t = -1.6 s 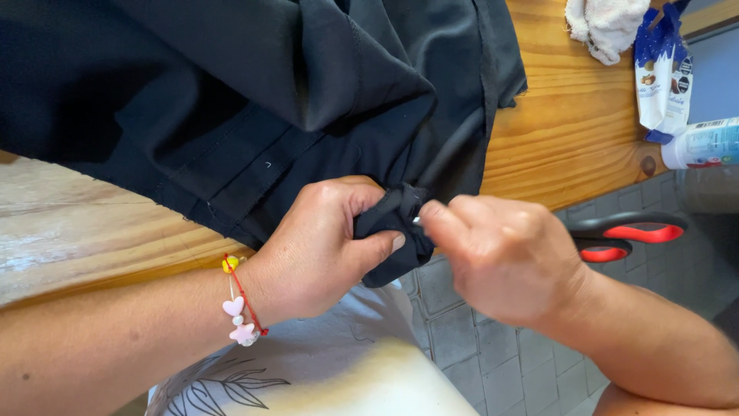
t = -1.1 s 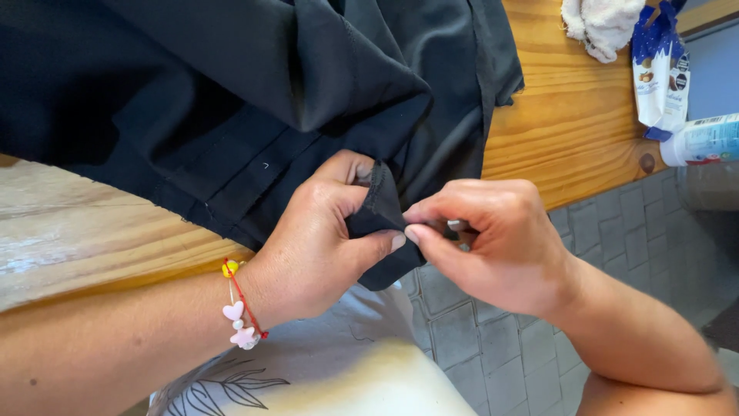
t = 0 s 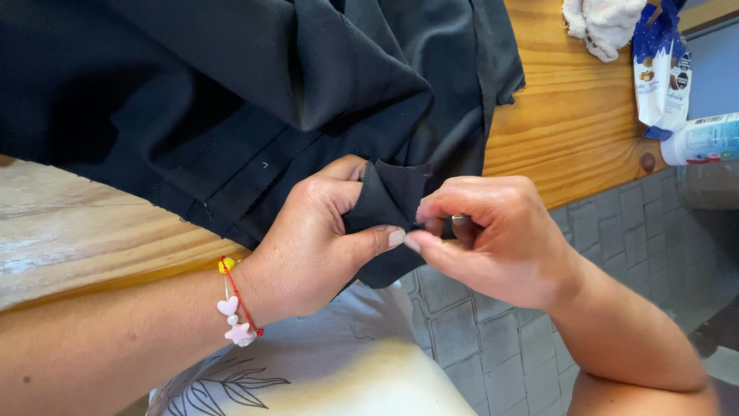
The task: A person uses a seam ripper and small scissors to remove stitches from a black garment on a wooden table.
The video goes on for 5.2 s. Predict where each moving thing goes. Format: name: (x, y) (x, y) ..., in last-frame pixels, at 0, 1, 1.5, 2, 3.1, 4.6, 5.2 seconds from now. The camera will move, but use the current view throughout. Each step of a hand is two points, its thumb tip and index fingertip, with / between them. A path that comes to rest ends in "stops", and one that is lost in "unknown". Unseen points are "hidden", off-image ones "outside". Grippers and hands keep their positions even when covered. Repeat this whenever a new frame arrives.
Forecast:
scissors with red and black handles: (460, 221) (454, 212) (452, 202) (568, 220) (567, 231) (460, 229) (457, 172)
left hand: (403, 234)/(404, 227) (403, 237)/(371, 245) (403, 232)/(369, 240) (398, 228)/(372, 242) (396, 229)/(367, 243) (399, 233)/(358, 241) (399, 226)/(360, 238)
right hand: (412, 234)/(428, 234) (424, 229)/(437, 242) (416, 223)/(443, 239) (463, 217)/(440, 215) (431, 217)/(422, 210) (422, 223)/(430, 235) (448, 206)/(442, 136)

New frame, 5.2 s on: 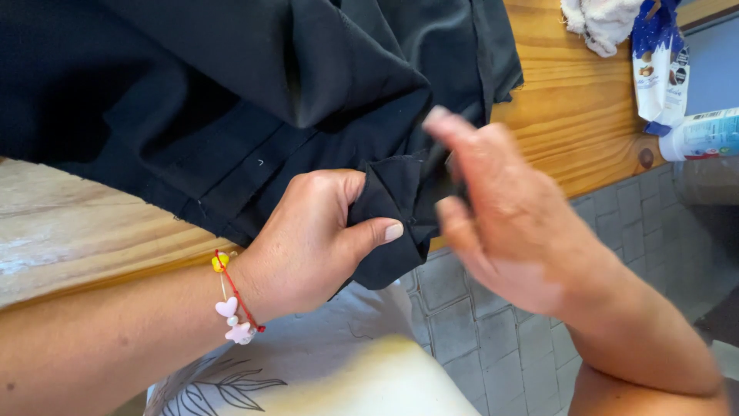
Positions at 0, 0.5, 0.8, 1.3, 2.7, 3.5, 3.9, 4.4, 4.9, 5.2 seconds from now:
scissors with red and black handles: (455, 170) (566, 225) (564, 232) (569, 239) (449, 207) (562, 234) (565, 238) (562, 232) (457, 227) (459, 207)
left hand: (397, 225)/(358, 237) (396, 227)/(344, 236) (397, 226)/(346, 239) (400, 227)/(346, 239) (401, 235)/(371, 244) (395, 226)/(360, 240) (396, 227)/(359, 242) (396, 228)/(359, 244) (402, 242)/(405, 227) (403, 236)/(401, 234)
right hand: (446, 205)/(439, 133) (440, 217)/(447, 232) (435, 216)/(447, 231) (430, 220)/(432, 215) (421, 223)/(440, 226) (447, 215)/(447, 230) (433, 215)/(455, 238) (448, 206)/(433, 197) (422, 226)/(458, 240) (417, 229)/(445, 242)

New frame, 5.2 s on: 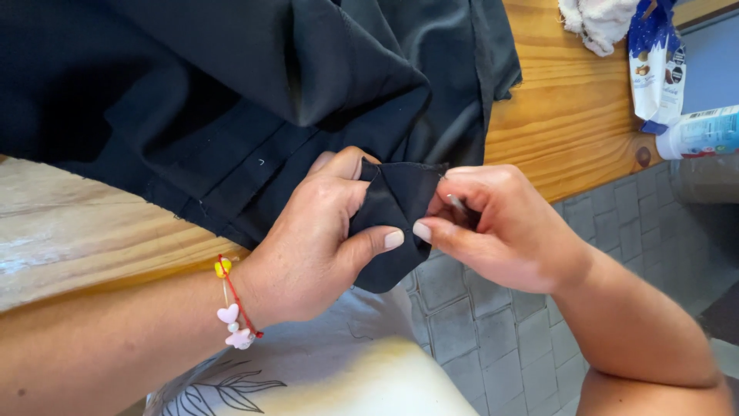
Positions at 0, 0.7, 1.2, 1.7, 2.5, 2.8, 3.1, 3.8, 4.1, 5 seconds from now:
scissors with red and black handles: (457, 205) (464, 237) (457, 197) (570, 213) (569, 228) (581, 233) (581, 233) (578, 237) (561, 217) (461, 213)
left hand: (401, 234)/(400, 232) (389, 228)/(375, 235) (397, 231)/(380, 239) (400, 225)/(360, 238) (402, 226)/(373, 242) (400, 226)/(368, 244) (402, 226)/(360, 242) (404, 229)/(356, 243) (403, 231)/(380, 248) (396, 227)/(373, 230)
right hand: (415, 227)/(443, 240) (412, 219)/(413, 218) (424, 212)/(435, 227) (457, 218)/(438, 215) (438, 211)/(444, 212) (436, 211)/(444, 208) (437, 210)/(450, 218) (434, 213)/(437, 208) (446, 204)/(449, 189) (408, 223)/(420, 231)

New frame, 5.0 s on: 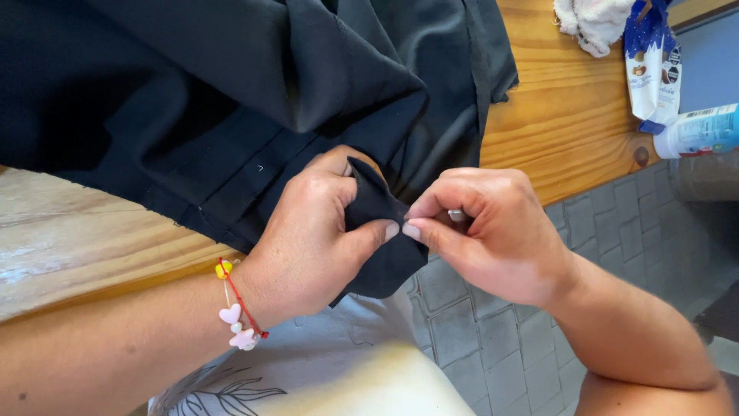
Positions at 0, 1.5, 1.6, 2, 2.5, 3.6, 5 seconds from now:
scissors with red and black handles: (457, 215) (553, 238) (554, 239) (549, 238) (556, 240) (452, 212) (495, 206)
left hand: (393, 229)/(370, 233) (392, 217)/(331, 225) (392, 217)/(326, 222) (394, 217)/(325, 219) (396, 216)/(326, 220) (389, 225)/(364, 239) (390, 216)/(378, 236)
right hand: (405, 225)/(417, 233) (464, 230)/(433, 217) (457, 226)/(439, 224) (453, 219)/(452, 227) (438, 214)/(459, 232) (421, 222)/(448, 234) (424, 230)/(406, 230)

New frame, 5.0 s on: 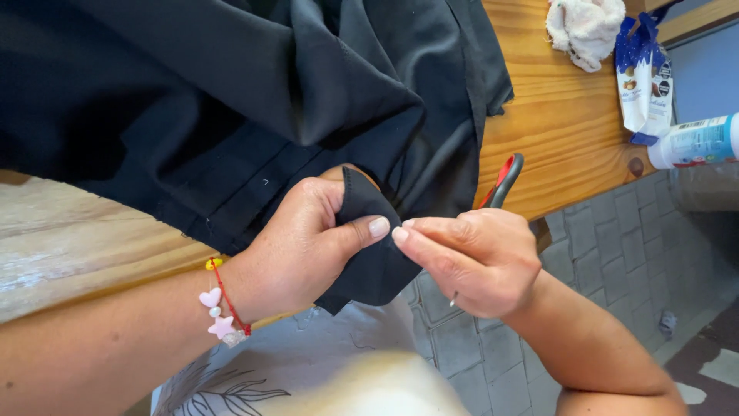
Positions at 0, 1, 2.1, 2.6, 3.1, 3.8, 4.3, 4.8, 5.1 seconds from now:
scissors with red and black handles: (487, 214) (487, 214) (484, 229) (483, 231) (470, 235) (495, 213) (528, 225) (491, 227) (497, 239)
left hand: (388, 223)/(377, 242) (386, 232)/(390, 247) (383, 230)/(362, 243) (384, 233)/(369, 246) (388, 235)/(364, 248) (385, 232)/(339, 239) (386, 231)/(377, 246) (389, 220)/(383, 229) (375, 221)/(384, 233)
right hand: (420, 237)/(403, 237) (428, 238)/(409, 247) (405, 241)/(427, 249) (406, 240)/(429, 251) (404, 242)/(419, 247) (404, 242)/(402, 231) (467, 218)/(431, 154) (422, 255)/(390, 253) (427, 259)/(398, 245)

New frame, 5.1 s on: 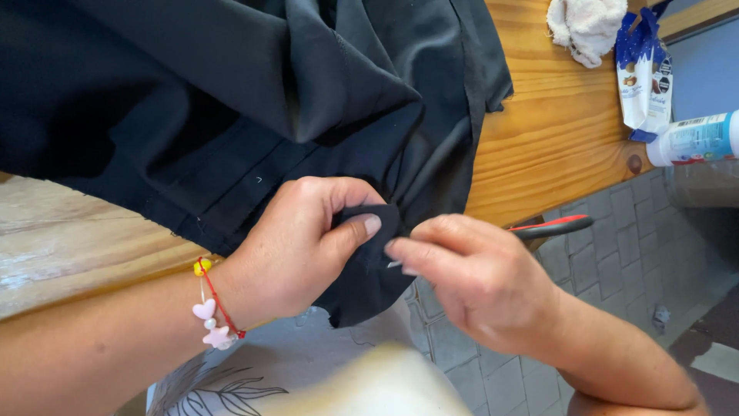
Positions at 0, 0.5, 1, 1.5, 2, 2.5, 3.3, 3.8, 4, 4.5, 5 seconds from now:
scissors with red and black handles: (497, 238) (502, 230) (496, 221) (498, 222) (477, 223) (472, 213) (452, 179) (512, 218) (514, 217) (511, 220) (488, 216)
left hand: (373, 219)/(381, 231) (389, 221)/(390, 234) (384, 222)/(391, 234) (381, 223)/(389, 239) (384, 226)/(395, 237) (383, 219)/(391, 237) stops
right hand: (424, 258)/(395, 244) (410, 228)/(421, 231) (405, 225)/(423, 217) (397, 226)/(421, 221) (395, 232)/(415, 224) (409, 220)/(412, 200) (452, 195)/(440, 134) (399, 222)/(416, 228) (396, 224)/(416, 227) (397, 222)/(416, 224) (389, 232)/(406, 229)

